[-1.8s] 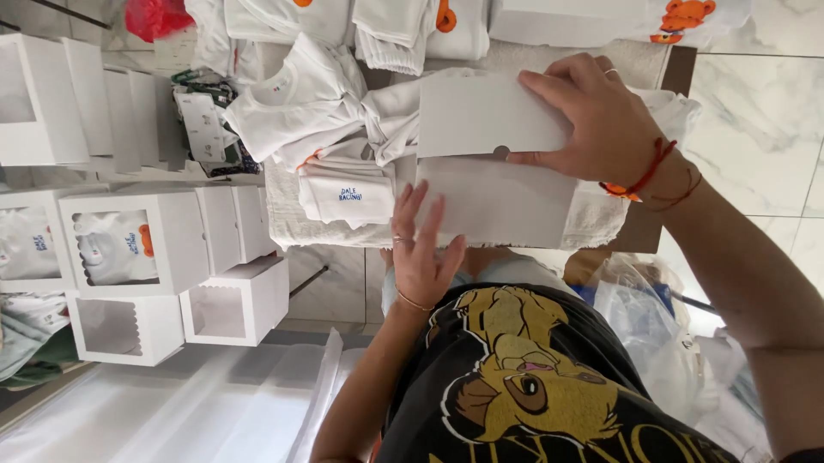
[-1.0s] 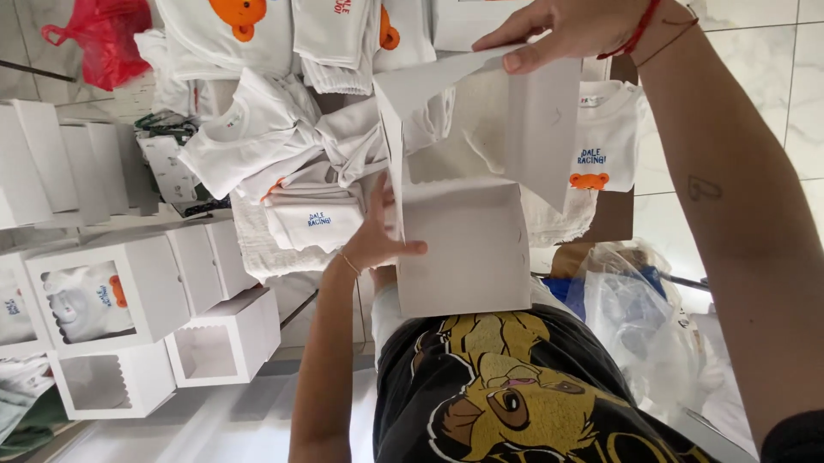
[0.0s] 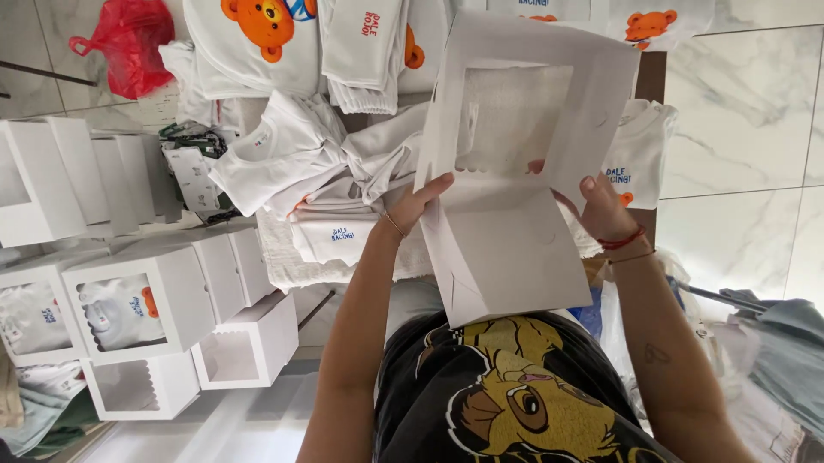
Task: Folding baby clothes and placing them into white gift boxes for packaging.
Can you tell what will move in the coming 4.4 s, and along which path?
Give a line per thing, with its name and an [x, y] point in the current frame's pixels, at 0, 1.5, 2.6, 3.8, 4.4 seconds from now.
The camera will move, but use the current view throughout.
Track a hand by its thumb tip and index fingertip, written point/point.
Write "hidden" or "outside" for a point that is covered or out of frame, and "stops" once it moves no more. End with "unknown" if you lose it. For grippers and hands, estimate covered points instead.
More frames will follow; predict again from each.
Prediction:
white gift box with window lid: [515, 180] [528, 156] stops
folded white blanket with orange bear: [255, 45] [253, 24] [595, 225] [504, 224] [505, 231]
left hand: [451, 183]/[455, 175] outside [455, 218]/[436, 187] [497, 231]/[514, 233] [510, 245]/[532, 190]
right hand: [576, 174]/[565, 135] [585, 166]/[624, 124] [611, 259]/[610, 191] [533, 244]/[537, 190] [531, 243]/[534, 200]

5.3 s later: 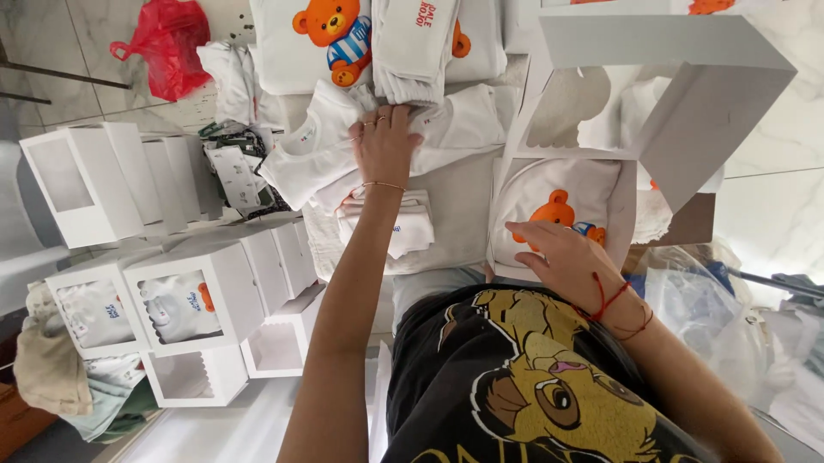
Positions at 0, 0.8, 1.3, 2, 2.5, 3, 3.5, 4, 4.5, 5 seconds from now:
folded white blanket with orange bear: [561, 212] [585, 209] stops
folded white baby bodysuit: [438, 129] [573, 251] [541, 214] [536, 216] [523, 195] stops
folded white baby hats with red Dale Rojo lettering: [415, 36] [415, 36] [415, 36] [415, 36] [415, 36] outside outside [391, 102] stops
folded white baby pants: hidden hidden hidden hidden hidden [342, 0] [342, 0] outside outside outside
left hand: [416, 139]/[402, 114] [581, 327]/[558, 312] [536, 281]/[525, 275] [532, 215]/[554, 175] [415, 143]/[406, 137] [382, 81]/[353, 38] [376, 86]/[372, 42] [380, 38]/[378, 25] [373, 21]/[364, 17] [378, 41]/[374, 37]
right hand: [517, 255]/[507, 229] [598, 232]/[548, 226] [570, 185]/[558, 183] [537, 258]/[556, 216] [479, 239]/[470, 225] [375, 55]/outside [443, 4]/outside [394, 79]/[427, 56] [424, 48]/[419, 38] [412, 42]/[405, 37]

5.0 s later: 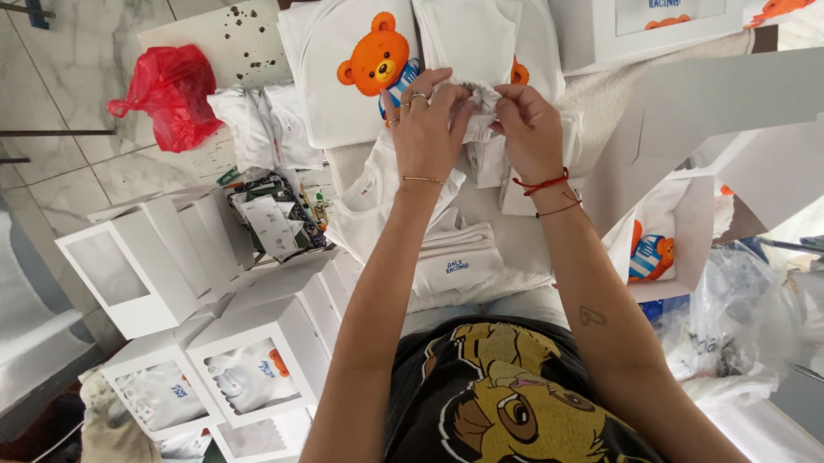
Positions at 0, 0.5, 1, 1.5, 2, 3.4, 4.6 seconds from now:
folded white baby pants: [471, 64] [469, 60] [491, 63] [750, 351] [765, 246] [731, 277] [731, 277]
folded white baby hat with blue Dale Racing lettering: [457, 269] [457, 269] [457, 269] [457, 269] [457, 269] [465, 271] [667, 233]
left hand: [466, 103]/[460, 100] [458, 114]/[454, 113] [467, 38]/[452, 22] [692, 374]/[671, 350] [742, 214]/[757, 211] [481, 274]/[469, 270] [680, 269]/[658, 232]
right hand: [503, 101]/[492, 94] [499, 87]/[489, 95] [497, 139]/[515, 107] [659, 355]/[617, 312] [670, 274]/[676, 261] [599, 311]/[598, 305] [696, 252]/[736, 202]

